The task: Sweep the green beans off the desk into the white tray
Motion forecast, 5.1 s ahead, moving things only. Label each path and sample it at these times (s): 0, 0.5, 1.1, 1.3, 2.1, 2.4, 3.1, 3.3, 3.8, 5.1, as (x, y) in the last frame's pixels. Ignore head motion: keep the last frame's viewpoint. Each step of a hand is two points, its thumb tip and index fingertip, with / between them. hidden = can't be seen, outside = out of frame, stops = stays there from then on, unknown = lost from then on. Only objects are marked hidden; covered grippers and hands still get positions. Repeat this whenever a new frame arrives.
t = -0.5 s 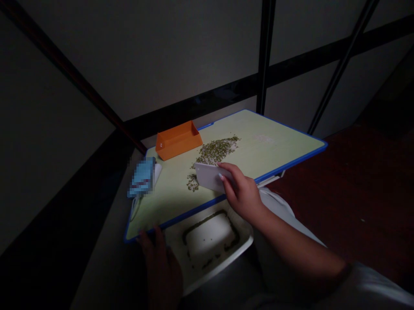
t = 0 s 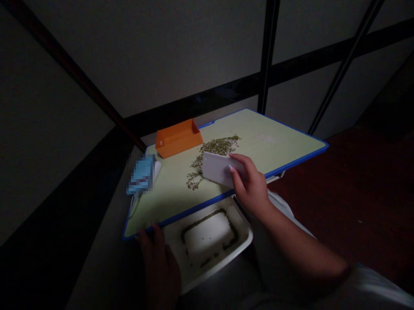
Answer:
white plastic scraper: (220, 170) (218, 173) (218, 170) (219, 171) (215, 165) (216, 164) (216, 165) (215, 164) (215, 163) (216, 166)
right hand: (232, 170)/(227, 157) (229, 175)/(222, 162) (231, 172)/(226, 159) (230, 173)/(225, 160) (224, 156)/(222, 147) (224, 158)/(224, 148) (222, 161)/(221, 150) (221, 160)/(220, 148) (221, 159)/(217, 147) (222, 161)/(219, 150)

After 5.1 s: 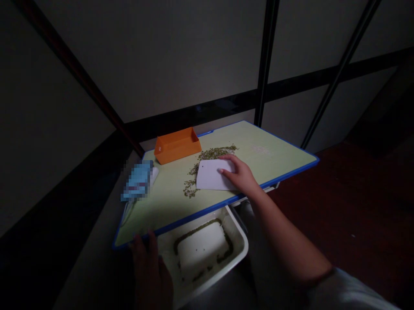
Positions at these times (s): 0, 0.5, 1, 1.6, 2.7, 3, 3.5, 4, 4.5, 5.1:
white plastic scraper: (215, 175) (216, 176) (216, 177) (214, 184) (217, 173) (216, 174) (214, 177) stops

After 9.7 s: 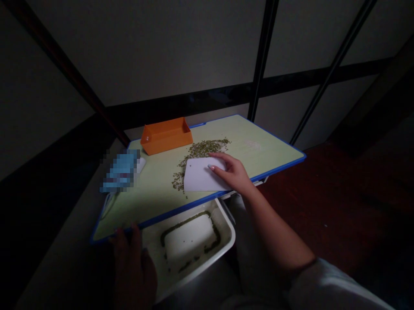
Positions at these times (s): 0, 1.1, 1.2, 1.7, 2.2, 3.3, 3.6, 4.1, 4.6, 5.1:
white plastic scraper: (205, 174) (202, 178) (202, 178) (202, 182) (201, 181) (194, 177) (191, 182) (191, 188) (219, 162) (198, 188)
right hand: (209, 168)/(206, 156) (207, 172)/(205, 159) (207, 172)/(205, 159) (207, 175)/(203, 162) (208, 174)/(203, 160) (204, 171)/(199, 159) (200, 174)/(194, 162) (199, 177)/(192, 167) (233, 157)/(234, 162) (214, 202)/(197, 187)

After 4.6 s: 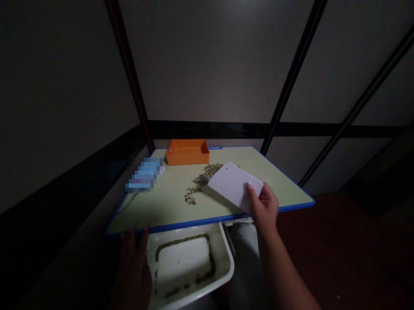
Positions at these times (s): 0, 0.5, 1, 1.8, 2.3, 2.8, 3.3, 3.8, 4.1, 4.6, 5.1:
white plastic scraper: (235, 186) (217, 204) (232, 188) (225, 180) (226, 182) (229, 185) (233, 188) (237, 194) (232, 200) (225, 201) (233, 187)
right hand: (248, 185)/(248, 189) (227, 222)/(219, 203) (243, 190)/(242, 184) (233, 174)/(232, 174) (234, 175)/(234, 176) (238, 178)/(238, 179) (243, 182)/(243, 183) (247, 187)/(247, 190) (244, 193)/(244, 198) (239, 196)/(241, 203) (242, 181)/(243, 184)

